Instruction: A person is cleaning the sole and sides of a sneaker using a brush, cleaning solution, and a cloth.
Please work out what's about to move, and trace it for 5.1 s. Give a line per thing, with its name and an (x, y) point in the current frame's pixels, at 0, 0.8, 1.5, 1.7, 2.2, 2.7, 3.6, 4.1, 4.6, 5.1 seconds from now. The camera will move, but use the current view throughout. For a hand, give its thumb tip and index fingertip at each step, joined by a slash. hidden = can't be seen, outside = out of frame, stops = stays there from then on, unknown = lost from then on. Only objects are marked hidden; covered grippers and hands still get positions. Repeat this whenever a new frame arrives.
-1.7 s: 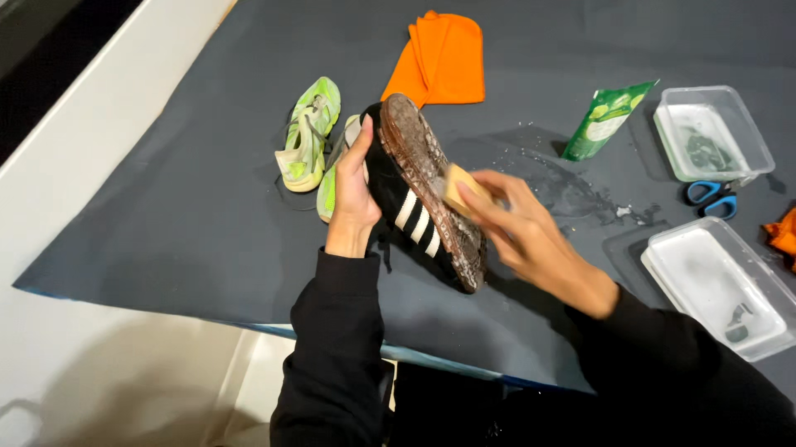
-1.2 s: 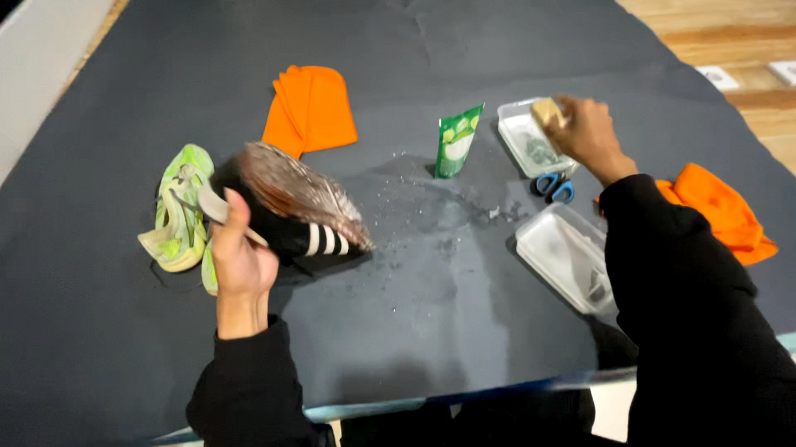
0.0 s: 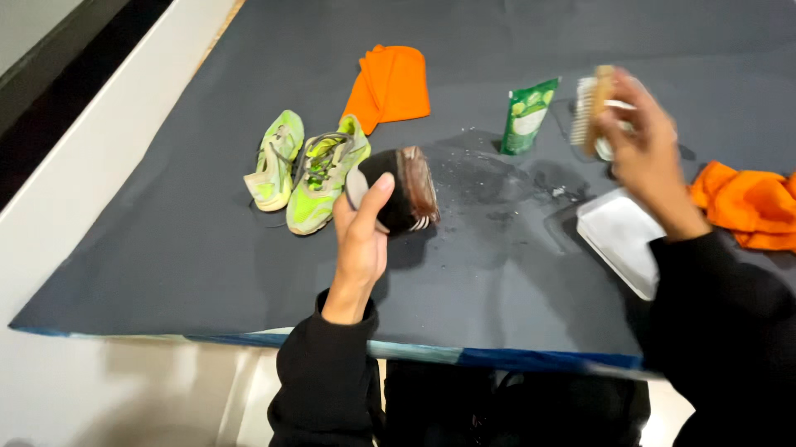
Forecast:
black sneaker with white stripes and brown sole: (398, 190) (411, 152) (400, 158) (391, 157) (391, 165) (379, 163) (366, 175) (355, 175) (336, 181) (338, 232)
wooden scrub brush: (595, 110) (458, 140) (448, 145) (424, 132) (429, 127) (423, 158) (434, 169) (410, 172) (417, 176) (434, 174)
left hand: (390, 180)/(389, 172) (393, 102)/(396, 104) (376, 115)/(382, 115) (369, 113)/(376, 112) (360, 127)/(370, 121) (339, 129)/(348, 119) (307, 141)/(322, 129) (280, 144)/(298, 130) (255, 155)/(276, 145) (251, 204)/(271, 195)
right hand: (601, 115)/(612, 71) (466, 162)/(457, 126) (463, 165)/(449, 127) (440, 165)/(429, 125) (444, 152)/(434, 109) (430, 184)/(422, 149) (444, 181)/(436, 147) (415, 194)/(402, 163) (427, 195)/(413, 170) (443, 183)/(430, 157)

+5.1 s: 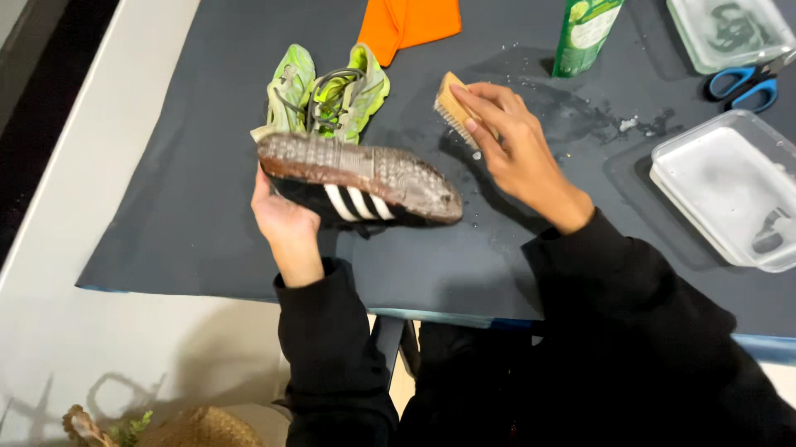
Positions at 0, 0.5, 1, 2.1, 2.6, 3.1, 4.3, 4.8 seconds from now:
black sneaker with white stripes and brown sole: (358, 181) (356, 193) (358, 187) (367, 203) (364, 189) (375, 166) (374, 181) (374, 186)
wooden scrub brush: (459, 112) (479, 162) (461, 170) (538, 120) (456, 176) (490, 137) (424, 124) (512, 134)
left hand: (261, 158)/(281, 146) (266, 193)/(281, 186) (286, 183)/(282, 181) (279, 182)/(303, 176) (333, 176)/(325, 163) (340, 169)/(333, 168) (347, 176)/(342, 171) (357, 195)/(358, 173)
right hand: (471, 122)/(453, 90) (493, 180)/(475, 175) (476, 194)/(445, 168) (548, 131)/(541, 91) (472, 201)/(448, 170) (499, 155)/(498, 109) (443, 149)/(407, 119) (527, 146)/(505, 113)

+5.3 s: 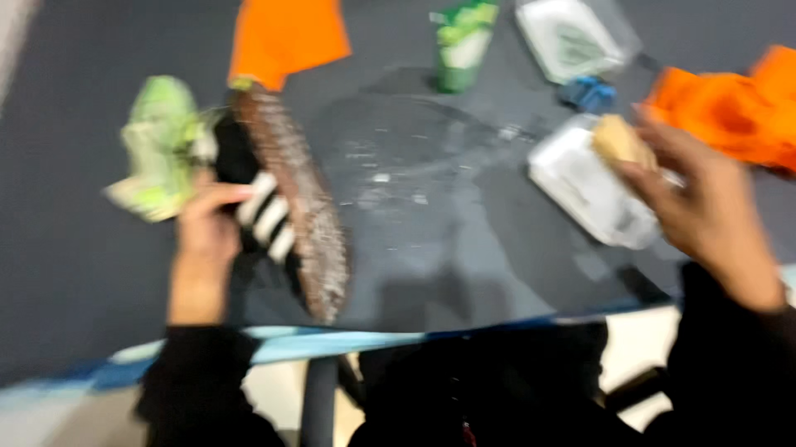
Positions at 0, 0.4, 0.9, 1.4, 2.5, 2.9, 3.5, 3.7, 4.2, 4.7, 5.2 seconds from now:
black sneaker with white stripes and brown sole: (280, 199) (284, 181) (286, 194) (291, 206) (400, 183) (397, 174) (390, 173) (371, 158) (343, 156) (354, 164) (384, 165)
wooden scrub brush: (621, 147) (594, 171) (629, 152) (645, 154) (425, 121) (422, 125) (444, 169) (580, 149) (612, 169) (620, 151) (445, 157)
left hand: (242, 192)/(231, 183) (245, 180)/(233, 174) (248, 196)/(233, 204) (250, 199)/(240, 196) (380, 109)/(400, 130) (367, 113)/(375, 161) (353, 114)/(362, 160) (334, 108)/(355, 144) (292, 106)/(292, 150) (311, 114)/(332, 131) (365, 131)/(368, 131)
right hand: (624, 171)/(635, 125) (596, 193)/(598, 142) (621, 175)/(629, 116) (639, 183)/(657, 145) (439, 133)/(429, 80) (419, 136)/(423, 89) (453, 191)/(443, 166) (580, 161)/(582, 121) (611, 186)/(608, 152) (619, 164)/(628, 127) (447, 179)/(445, 128)

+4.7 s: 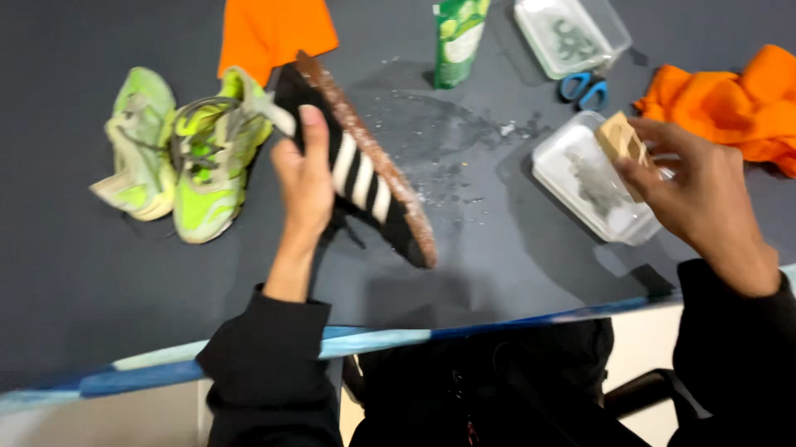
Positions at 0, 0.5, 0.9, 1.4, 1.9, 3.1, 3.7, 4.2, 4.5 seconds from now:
black sneaker with white stripes and brown sole: (354, 164) (388, 166) (390, 166) (385, 160) (377, 160) (361, 171) (361, 173) (353, 175) (351, 181)
wooden scrub brush: (624, 149) (454, 158) (494, 172) (554, 200) (617, 172) (430, 203) (405, 194) (402, 146) (350, 91)
left hand: (309, 111)/(331, 129) (369, 131)/(370, 129) (365, 131)/(365, 132) (352, 126)/(355, 127) (332, 121)/(342, 119) (300, 98)/(322, 120) (312, 95)/(333, 120) (301, 92)/(325, 119) (298, 93)/(321, 123)
right hand: (623, 163)/(632, 125) (456, 180)/(454, 127) (490, 195)/(491, 159) (544, 219)/(554, 192) (612, 187)/(617, 158) (432, 208)/(424, 180) (402, 203)/(400, 177) (406, 153)/(401, 117) (356, 95)/(352, 43)

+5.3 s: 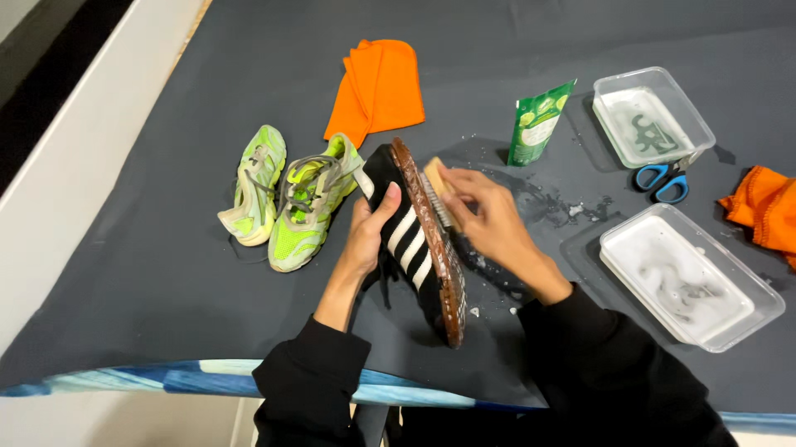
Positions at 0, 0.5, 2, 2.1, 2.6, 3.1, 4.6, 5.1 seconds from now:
black sneaker with white stripes and brown sole: (420, 240) (402, 246) (393, 199) (397, 202) (403, 206) (396, 207) (426, 233) (409, 211)
wooden scrub brush: (442, 194) (472, 173) (684, 258) (708, 241) (554, 211) (435, 196) (428, 149) (458, 186)
left hand: (402, 171)/(410, 196) (373, 174)/(382, 172) (364, 183)/(364, 164) (368, 184)/(376, 177) (376, 182)/(386, 177) (363, 169)/(370, 173) (394, 184)/(404, 170) (372, 177)/(381, 162)
right hand: (443, 199)/(438, 172) (478, 172)/(478, 156) (687, 283)/(681, 236) (710, 261)/(718, 211) (568, 222)/(578, 164) (444, 203)/(451, 161) (435, 160)/(432, 138) (462, 188)/(462, 165)

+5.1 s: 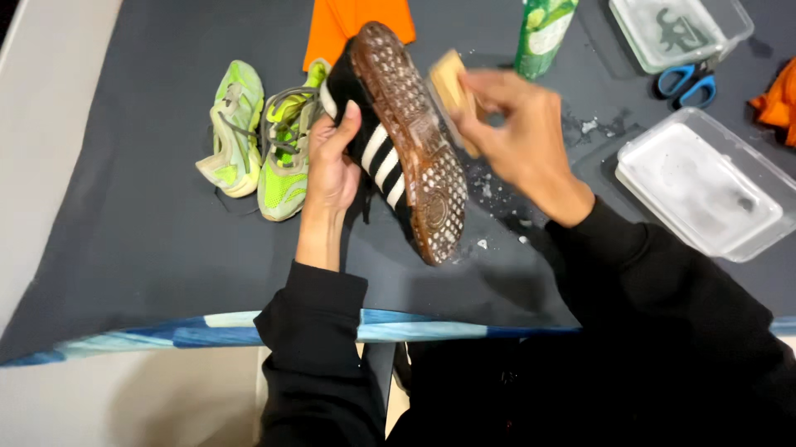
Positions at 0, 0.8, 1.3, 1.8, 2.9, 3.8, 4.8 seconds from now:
black sneaker with white stripes and brown sole: (400, 143) (395, 142) (361, 122) (348, 131) (386, 138) (363, 193) (264, 163)
wooden scrub brush: (454, 99) (432, 112) outside (784, 101) (776, 161) stops
crumpled orange cloth: (777, 102) (777, 102) (777, 102) (777, 102) (739, 47) (491, 240) (357, 286)
left hand: (354, 106)/(363, 88) (354, 106)/(361, 88) (313, 98)/(312, 76) (300, 108)/(294, 84) (338, 94)/(344, 99) (316, 159)/(320, 128) (237, 170)/(253, 161)
right hand: (459, 106)/(457, 80) (434, 134)/(434, 94) outside (735, 117)/(746, 75) (777, 15)/outside (614, 141)/(611, 100) (432, 271)/(403, 239)

